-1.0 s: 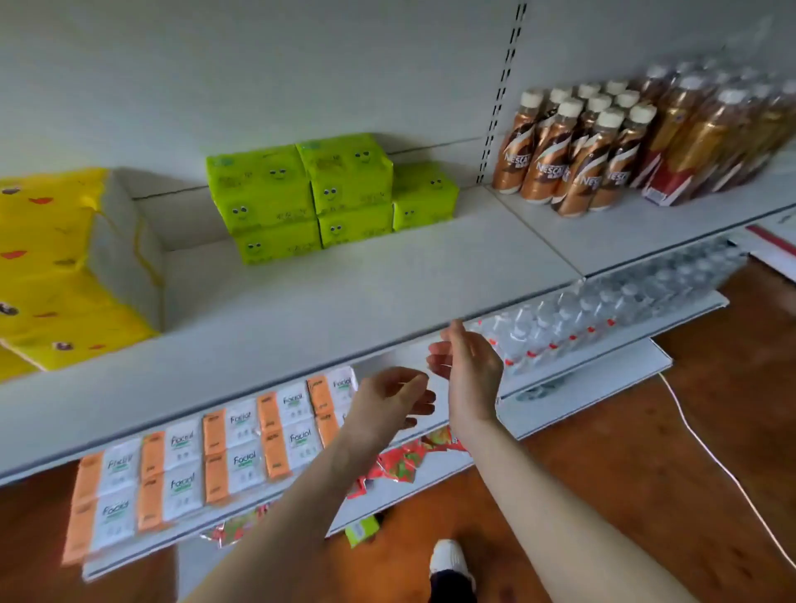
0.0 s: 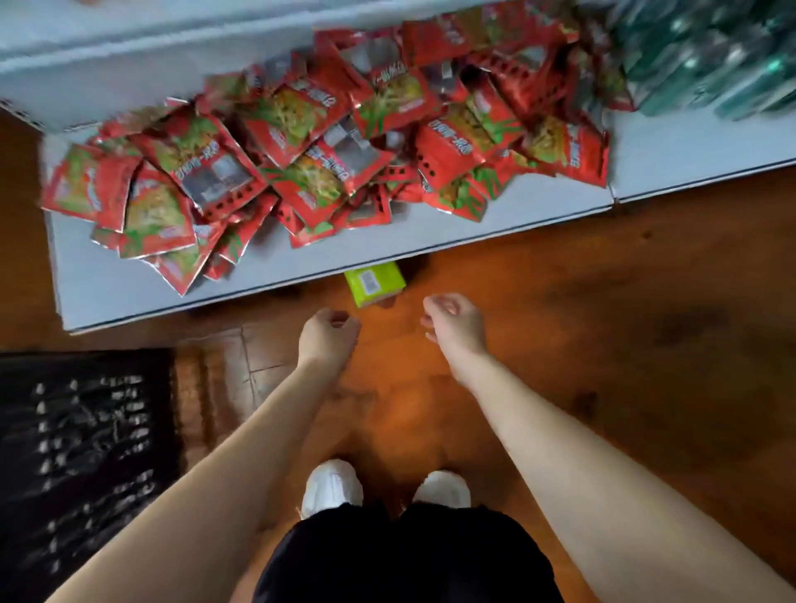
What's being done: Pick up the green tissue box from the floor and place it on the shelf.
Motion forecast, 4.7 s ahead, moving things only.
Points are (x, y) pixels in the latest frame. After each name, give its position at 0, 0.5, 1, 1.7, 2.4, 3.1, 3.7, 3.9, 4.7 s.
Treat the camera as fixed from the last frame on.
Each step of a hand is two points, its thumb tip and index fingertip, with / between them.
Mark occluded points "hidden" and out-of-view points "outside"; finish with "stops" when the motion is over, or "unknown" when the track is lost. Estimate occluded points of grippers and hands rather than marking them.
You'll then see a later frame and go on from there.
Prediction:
green tissue pack: (376, 283) (375, 282) (392, 319) hidden hidden hidden hidden hidden hidden
left hand: (353, 322)/(350, 317) (362, 285)/(365, 289) (375, 300)/(353, 324) unknown
right hand: (422, 303)/(425, 304) (396, 279)/(400, 271) (419, 323)/(430, 322) unknown

